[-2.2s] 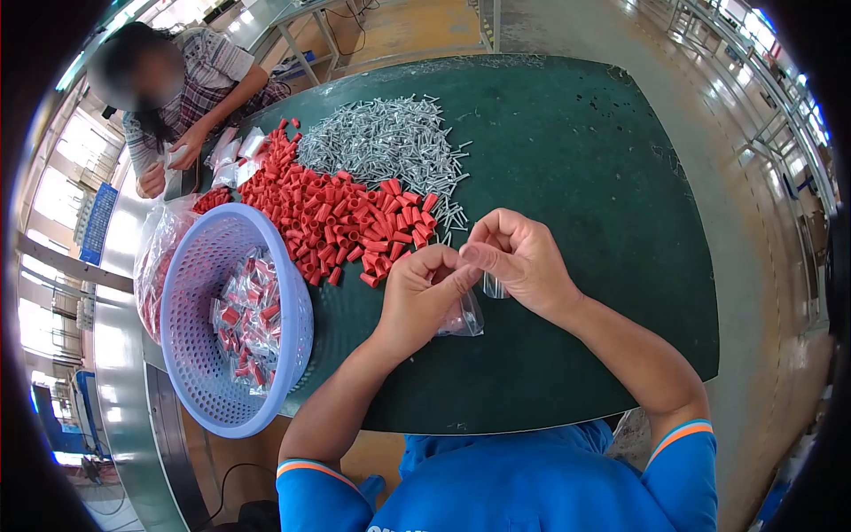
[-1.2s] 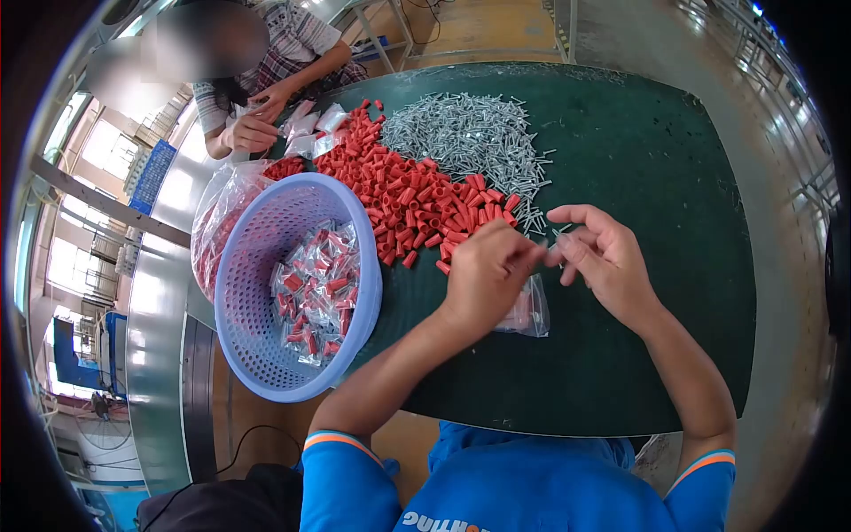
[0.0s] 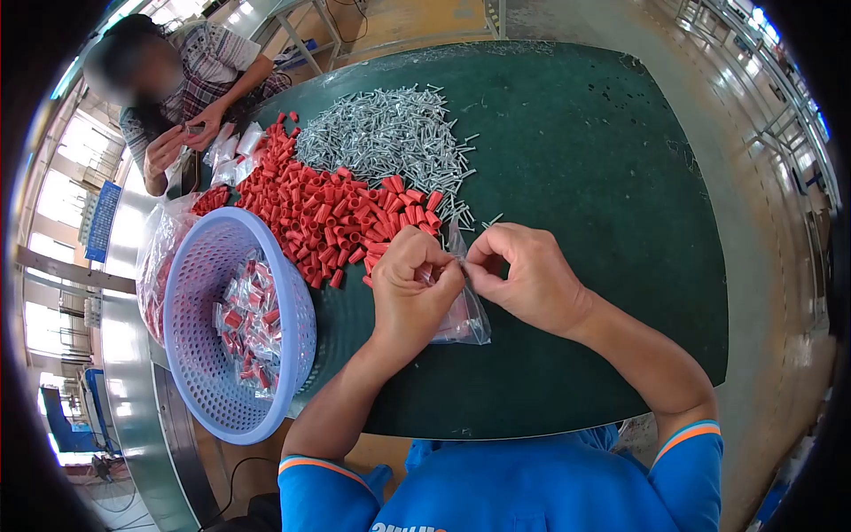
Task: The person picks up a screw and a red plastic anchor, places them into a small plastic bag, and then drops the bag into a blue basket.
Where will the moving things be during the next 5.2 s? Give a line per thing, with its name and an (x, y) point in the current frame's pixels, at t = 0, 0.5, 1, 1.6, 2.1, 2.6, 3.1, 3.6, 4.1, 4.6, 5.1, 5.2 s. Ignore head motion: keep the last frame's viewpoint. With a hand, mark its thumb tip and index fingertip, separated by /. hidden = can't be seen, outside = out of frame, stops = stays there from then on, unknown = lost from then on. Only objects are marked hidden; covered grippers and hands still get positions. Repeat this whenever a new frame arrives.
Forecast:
small clear plastic bag: (456, 247) (475, 252) (445, 235) (451, 240) (461, 249) (471, 258) (416, 229) (447, 247) (425, 227) (448, 244) (471, 264) (472, 266)
red plastic anchor: hidden hidden (442, 268) (442, 268) (442, 268) (442, 268) (442, 268) (472, 212) (470, 216) (468, 221) (466, 225) (479, 219)
left hand: (457, 266)/(451, 266) (459, 271)/(463, 258) (431, 249)/(423, 248) (436, 250)/(430, 248) (471, 280)/(466, 271) (452, 272)/(450, 263) (397, 231)/(394, 231) (431, 253)/(428, 246) (409, 236)/(403, 234) (426, 249)/(421, 246) (448, 274)/(448, 265) (448, 275)/(447, 266)
right hand: (473, 269)/(482, 262) (488, 260)/(490, 267) (512, 227)/(526, 218) (515, 252)/(512, 248) (480, 249)/(484, 244) (498, 243)/(485, 230) (444, 283)/(441, 265) (486, 221)/(487, 208) (513, 218)/(501, 212) (504, 213)/(508, 209) (480, 249)/(475, 234) (488, 239)/(481, 223)

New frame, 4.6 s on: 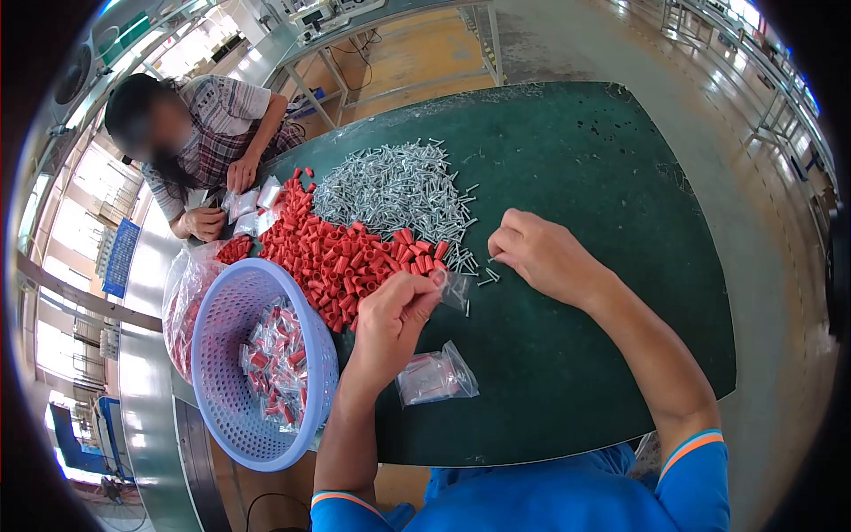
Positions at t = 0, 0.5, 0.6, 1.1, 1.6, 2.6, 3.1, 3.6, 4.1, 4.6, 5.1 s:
small clear plastic bag: (452, 289) (473, 305) (474, 307) (475, 314) (460, 317) (453, 322) (469, 343) (443, 301) (469, 289) (462, 305) (467, 295)
red plastic anchor: (464, 269) (463, 273) (473, 267) hidden hidden (448, 324) (444, 314) (441, 303) (470, 297) (462, 315) (465, 304)
red plastic anchor: hidden hidden hidden hidden hidden (436, 254) (447, 266) (461, 279) (478, 295) (473, 318) (474, 306)
left hand: (433, 294)/(429, 291) (454, 315)/(453, 307) (454, 316)/(452, 308) (455, 316)/(456, 306) (450, 313)/(449, 304) (446, 335)/(443, 329) (461, 336)/(459, 330) (436, 315)/(433, 308) (449, 298)/(449, 294) (428, 301)/(434, 297) (443, 291)/(445, 291)
right hand: (502, 257)/(505, 253) (479, 291)/(473, 279) (484, 283)/(476, 269) (484, 300)/(466, 289) (485, 290)/(457, 284) (445, 253)/(442, 248) (483, 330)/(442, 311) (711, 529)/outside (519, 277)/(494, 266) (460, 278)/(453, 281) (468, 271)/(462, 273)

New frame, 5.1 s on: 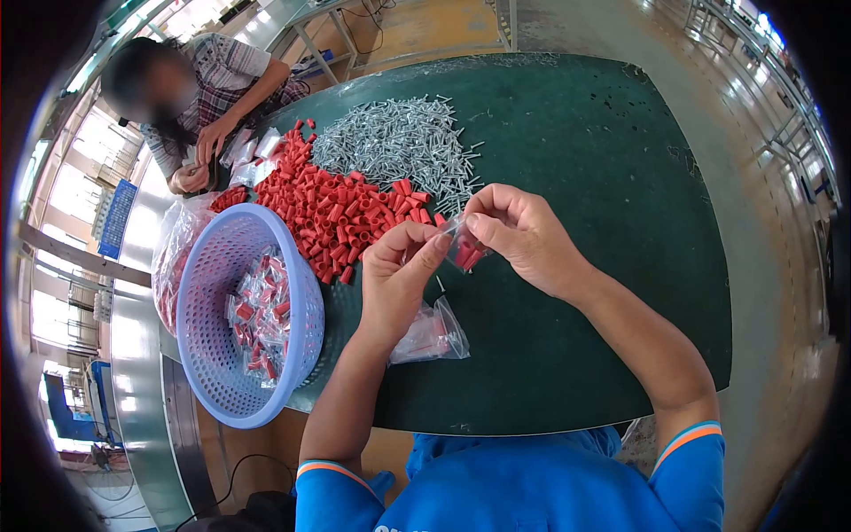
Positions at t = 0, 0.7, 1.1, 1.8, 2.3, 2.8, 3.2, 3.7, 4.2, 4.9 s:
small clear plastic bag: (465, 246) (460, 259) (471, 247) (456, 254) (462, 263) (467, 254) (466, 263) (470, 259) (464, 265) (369, 270)
red plastic anchor: (463, 254) (456, 264) (469, 253) (464, 264) (461, 272) (468, 259) (467, 266) (472, 263) (466, 271) hidden
red plastic anchor: (472, 259) (465, 265) (479, 259) (474, 267) (471, 272) (465, 269) (462, 277) (466, 273) (462, 279) hidden
left hand: (440, 240)/(442, 241) (451, 241)/(450, 242) (445, 241)/(448, 243) (449, 241)/(448, 238) (448, 242)/(449, 244) (438, 231)/(444, 240) (447, 237)/(451, 243) (445, 238)/(450, 245) (449, 243)/(448, 246) (348, 213)/(371, 193)
right hand: (469, 220)/(462, 222) (458, 236)/(459, 240) (468, 220)/(468, 226) (454, 251)/(455, 227) (461, 232)/(457, 234) (465, 223)/(461, 229) (461, 230)/(459, 236) (465, 223)/(464, 233) (461, 234)/(461, 241) (321, 233)/(321, 226)

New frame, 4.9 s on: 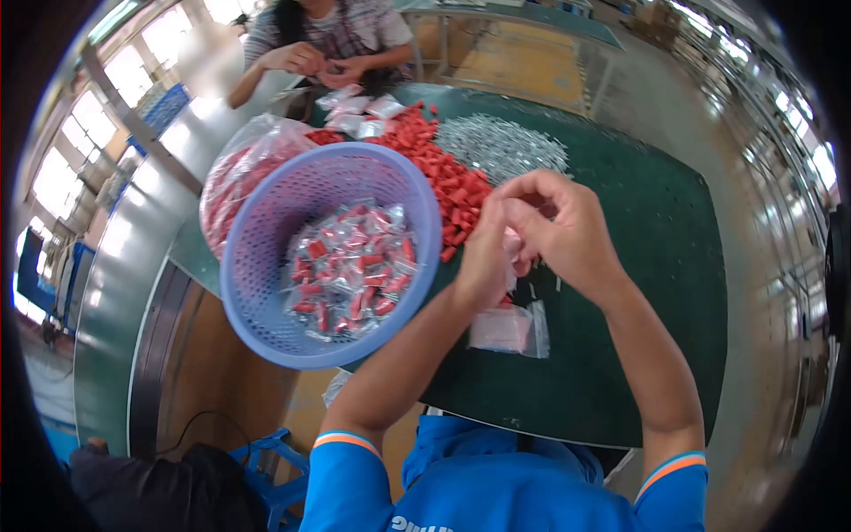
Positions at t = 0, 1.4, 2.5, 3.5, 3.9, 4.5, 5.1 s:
small clear plastic bag: hidden (562, 271) (572, 276) (566, 267) (574, 262) (581, 282) (580, 302)
left hand: (505, 200)/(516, 193) (551, 237)/(564, 237) (562, 265)/(554, 266) (562, 272)/(558, 265) (554, 266)/(573, 253) (567, 270)/(560, 273) (566, 310)/(564, 306)
right hand: (512, 204)/(506, 199) (579, 259)/(579, 248) (591, 266)/(592, 240) (576, 272)/(580, 272) (577, 266)/(576, 269) (587, 266)/(577, 266) (589, 239)/(588, 221)

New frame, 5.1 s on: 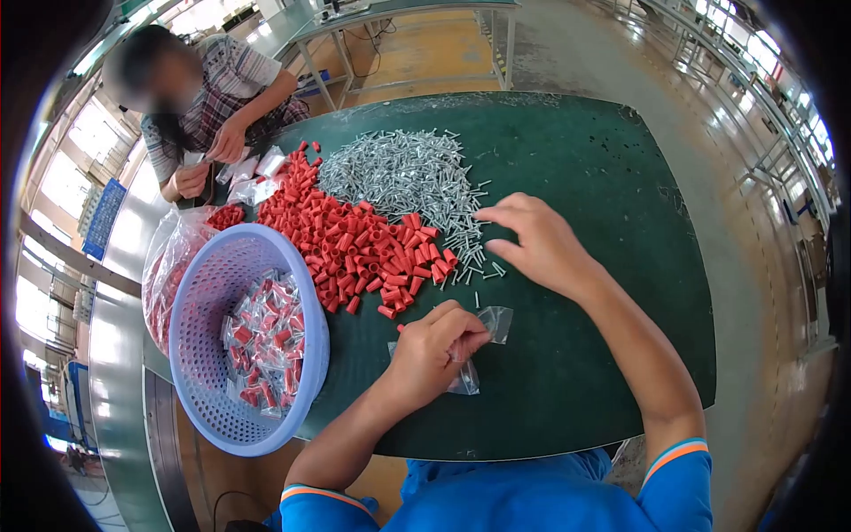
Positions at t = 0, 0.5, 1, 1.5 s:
silver screw: hidden (470, 235) (485, 252) (487, 296)
left hand: (481, 337)/(475, 334) (475, 333)/(467, 328) (486, 309)/(479, 305) (477, 315)/(476, 304)
right hand: (494, 241)/(487, 221) (477, 236)/(472, 226) (492, 251)/(483, 247) (494, 288)/(472, 260)

